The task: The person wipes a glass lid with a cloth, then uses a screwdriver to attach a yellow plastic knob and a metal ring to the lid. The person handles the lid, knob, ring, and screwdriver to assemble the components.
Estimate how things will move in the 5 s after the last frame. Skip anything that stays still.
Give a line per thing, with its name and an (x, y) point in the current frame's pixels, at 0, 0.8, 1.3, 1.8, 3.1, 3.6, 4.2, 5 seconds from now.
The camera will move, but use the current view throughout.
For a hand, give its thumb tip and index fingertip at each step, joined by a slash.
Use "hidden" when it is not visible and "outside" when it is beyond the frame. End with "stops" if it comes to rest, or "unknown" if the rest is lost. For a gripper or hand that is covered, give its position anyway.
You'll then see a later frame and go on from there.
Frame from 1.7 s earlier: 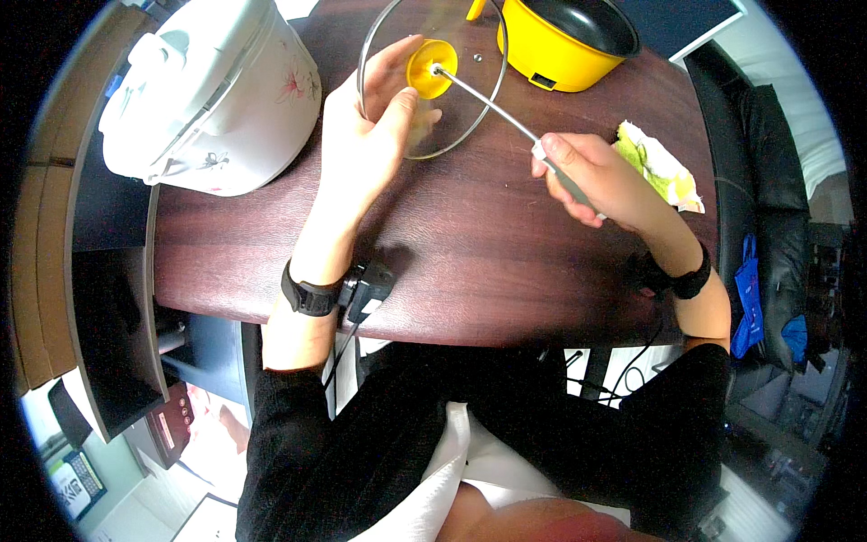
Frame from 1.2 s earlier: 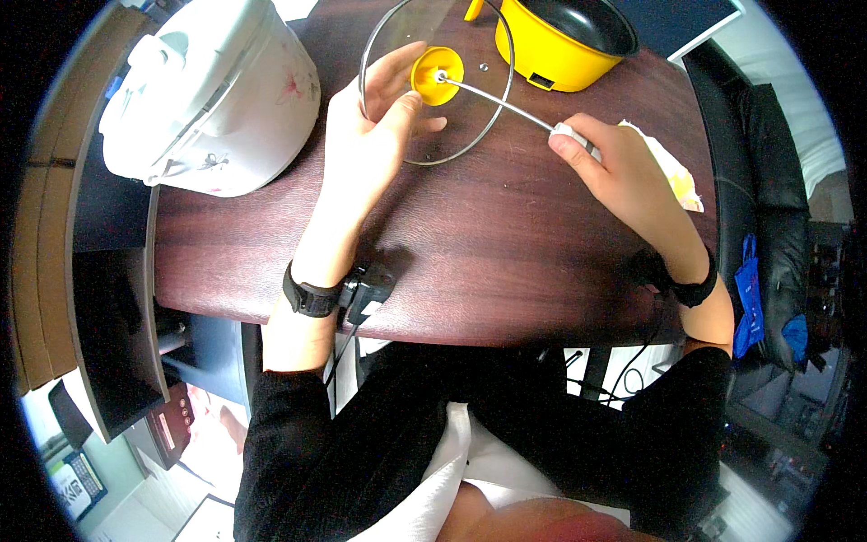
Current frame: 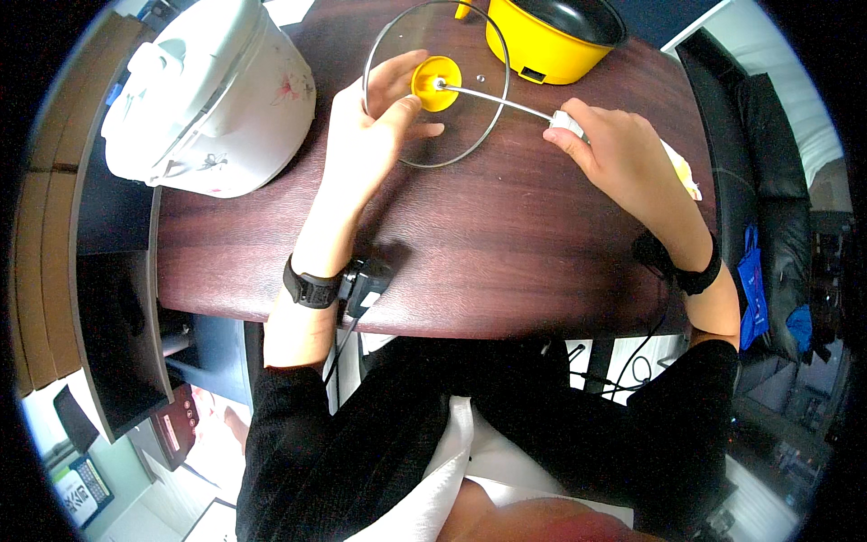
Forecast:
glass lid with yellow knob: (436, 83) (433, 74) (438, 70) (427, 69) (415, 73) (427, 74) stops
screwdriver with gray and white handle: (545, 117) (518, 146) (514, 144) (510, 143) (513, 128) (522, 129) (523, 133) (527, 135)
left hand: (413, 97)/(419, 56) (411, 91)/(422, 47) (413, 89)/(418, 44) (399, 92)/(410, 46) (389, 88)/(401, 45) (403, 88)/(412, 46) stops
right hand: (548, 130)/(577, 130) (533, 133)/(519, 187) (511, 155)/(525, 182) (518, 120)/(506, 176) (503, 140)/(525, 151) (516, 144)/(545, 151) (519, 147)/(548, 155) (522, 150)/(548, 157)

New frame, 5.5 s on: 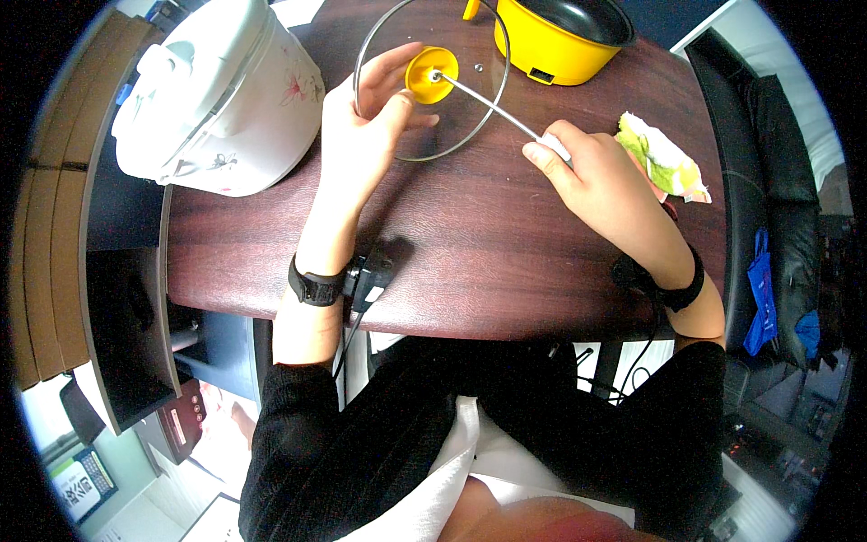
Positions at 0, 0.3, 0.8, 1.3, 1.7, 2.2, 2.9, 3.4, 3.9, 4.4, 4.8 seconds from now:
glass lid with yellow knob: (432, 76) (433, 77) (436, 81) (431, 80) (431, 81) (424, 76) (424, 77) (426, 81) (464, 109) (483, 105) (474, 110)
screwdriver with gray and white handle: (532, 134) (528, 137) (522, 145) (509, 145) (512, 147) (512, 138) (528, 124) (536, 121) (581, 83) (605, 79) (587, 93)
left hand: (407, 94)/(416, 48) (406, 93)/(416, 48) (413, 99)/(423, 54) (407, 102)/(421, 58) (407, 100)/(421, 58) (398, 92)/(410, 49) (397, 93)/(407, 50) (398, 95)/(408, 53) (386, 86)/(450, 73) (453, 108)/(408, 61) (473, 119)/(399, 67)
right hand: (528, 148)/(555, 156) (521, 154)/(550, 160) (513, 160)/(539, 180) (508, 142)/(511, 185) (515, 126)/(503, 181) (511, 146)/(516, 177) (527, 144)/(552, 141) (534, 143)/(559, 125) (552, 102)/(556, 123) (565, 96)/(561, 99) (547, 112)/(549, 108)

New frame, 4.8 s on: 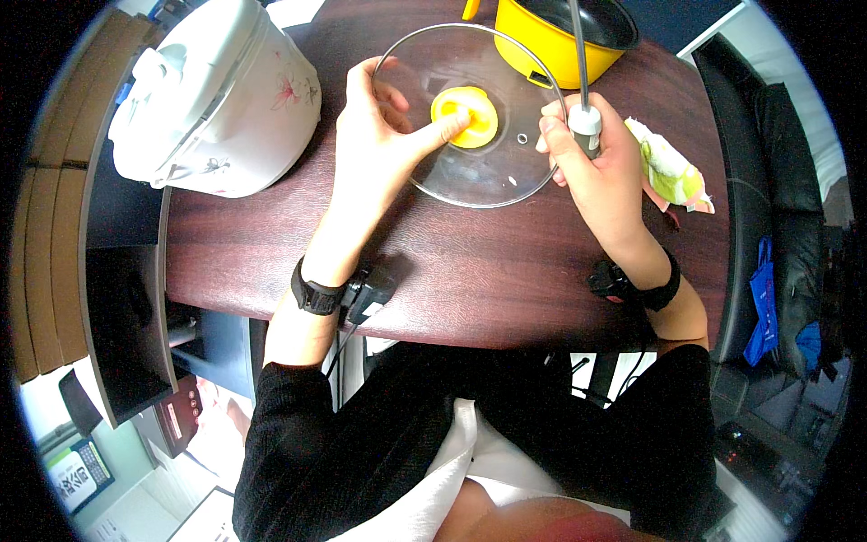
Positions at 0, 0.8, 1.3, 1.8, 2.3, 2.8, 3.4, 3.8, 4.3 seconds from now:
glass lid with yellow knob: (467, 115) (440, 99) (416, 101) (419, 102) (417, 99) (421, 102) (421, 103) (427, 105) (414, 103)
screwdriver with gray and white handle: (584, 98) (567, 100) (538, 133) (540, 147) (529, 151) (532, 150) (536, 152) (539, 157) (520, 160)
left hand: (466, 125)/(393, 70) (366, 109)/(448, 43) (306, 81)/(438, 56) (335, 95)/(444, 55) (351, 93)/(442, 53) (374, 110)/(441, 56) (353, 98)/(448, 56) (370, 107)/(447, 55) (366, 112)/(433, 56)
right hand: (542, 118)/(544, 113) (539, 114)/(527, 121) (545, 156)/(565, 153) (546, 177)/(572, 164) (532, 176)/(556, 175) (535, 176)/(570, 181) (537, 178)/(572, 176) (538, 180)/(572, 180) (515, 176)/(550, 195)

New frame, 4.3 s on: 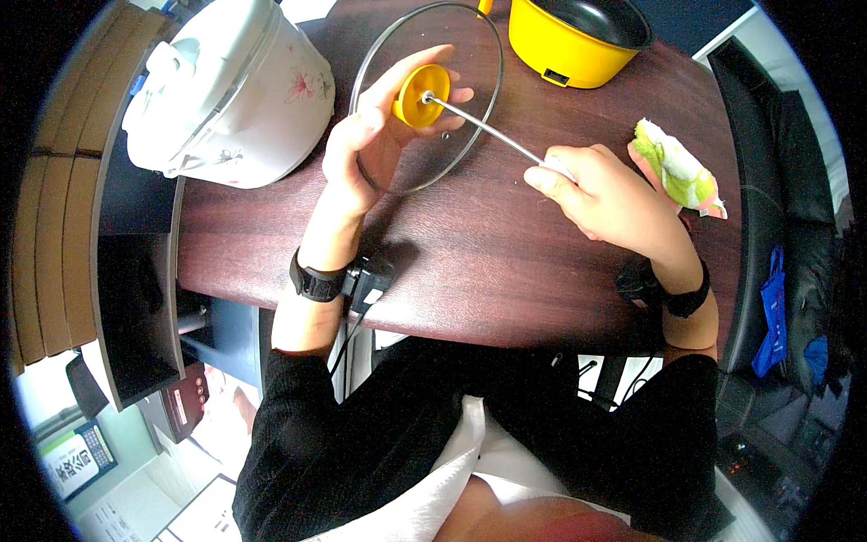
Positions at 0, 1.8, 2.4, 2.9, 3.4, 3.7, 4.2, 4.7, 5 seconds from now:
glass lid with yellow knob: (425, 98) (391, 75) (391, 74) (402, 81) (399, 79) (398, 80) (400, 75) (404, 78) (407, 77)
screwdriver with gray and white handle: (530, 157) (562, 118) (561, 128) (539, 166) stops
left hand: (376, 106)/(446, 53) (274, 73)/(410, 30) (277, 70)/(406, 27) (316, 66)/(419, 35) (337, 65)/(426, 36) (335, 64)/(424, 33) (341, 64)/(424, 37) (345, 65)/(426, 39) (349, 63)/(430, 41)
right hand: (526, 173)/(561, 194) (560, 131)/(580, 149) (561, 142)/(585, 146) (483, 155)/(489, 128) (384, 155)/(396, 141) (395, 156)/(402, 146) (398, 150)/(392, 139) (400, 146)/(407, 133) (398, 153)/(397, 138)

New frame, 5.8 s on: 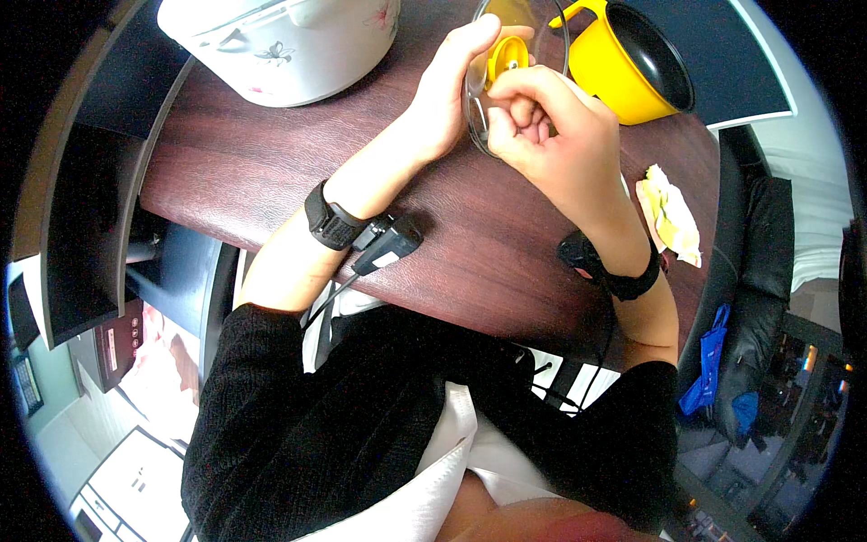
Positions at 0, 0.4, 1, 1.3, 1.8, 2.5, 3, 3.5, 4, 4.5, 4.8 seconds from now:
glass lid with yellow knob: (515, 62) (516, 60) (514, 63) (506, 53) (622, 69) (581, 70) (566, 73) (605, 71) (569, 70) (485, 74) (473, 72)
left hand: (478, 18)/(533, 40) (489, 21)/(539, 45) outside/(539, 28) outside/(539, 16) (493, 27)/(497, 26) (498, 55)/(493, 62) (488, 60)/(479, 69) (498, 54)/(492, 61) (494, 55)/(487, 58) (459, 48)/(448, 53) (462, 43)/(450, 45)
right hand: (490, 114)/(505, 106) (469, 122)/(487, 114) (510, 159)/(524, 155) (546, 146)/(543, 176) (637, 113)/(608, 102) (589, 121)/(583, 110) (577, 126)/(580, 115) (610, 121)/(602, 109) (578, 130)/(586, 116) (529, 113)/(549, 94) (520, 110)/(541, 90)

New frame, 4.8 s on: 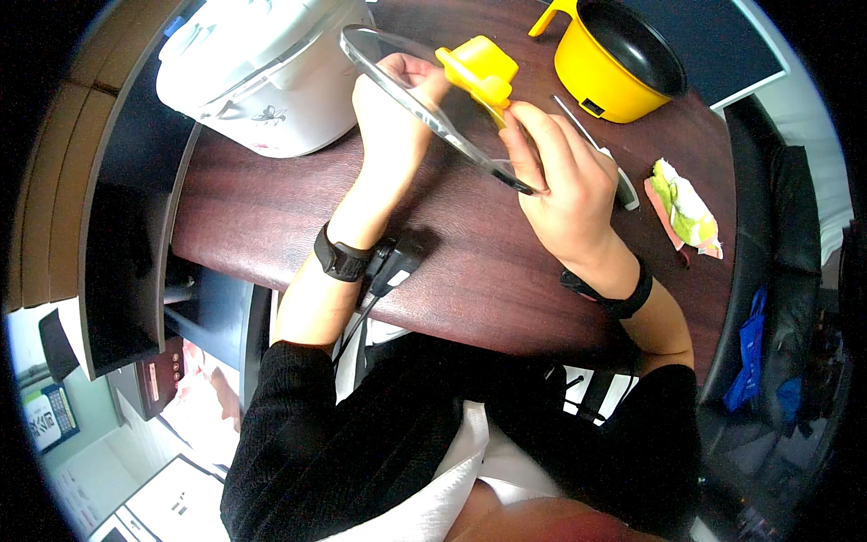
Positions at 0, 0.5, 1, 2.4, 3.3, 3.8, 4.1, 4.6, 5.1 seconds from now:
glass lid with yellow knob: (446, 106) (556, 38) (586, 30) (581, 36) (571, 40) (577, 40) (581, 39) (599, 30) (556, 47)
left hand: (441, 74)/(433, 78) (456, 72)/(442, 76) (460, 60)/(464, 76) (458, 47)/(470, 51) (498, 79)/(488, 71) (518, 100)/(526, 125) (518, 104)/(520, 126) (550, 138)/(553, 157) (539, 125)/(548, 135)
right hand: (498, 133)/(513, 110) (578, 86)/(562, 80) (613, 78)/(587, 67) (620, 83)/(590, 76) (611, 91)/(582, 81) (601, 95)/(585, 81) (605, 92)/(589, 77) (617, 85)/(595, 66) (572, 104)/(556, 81)

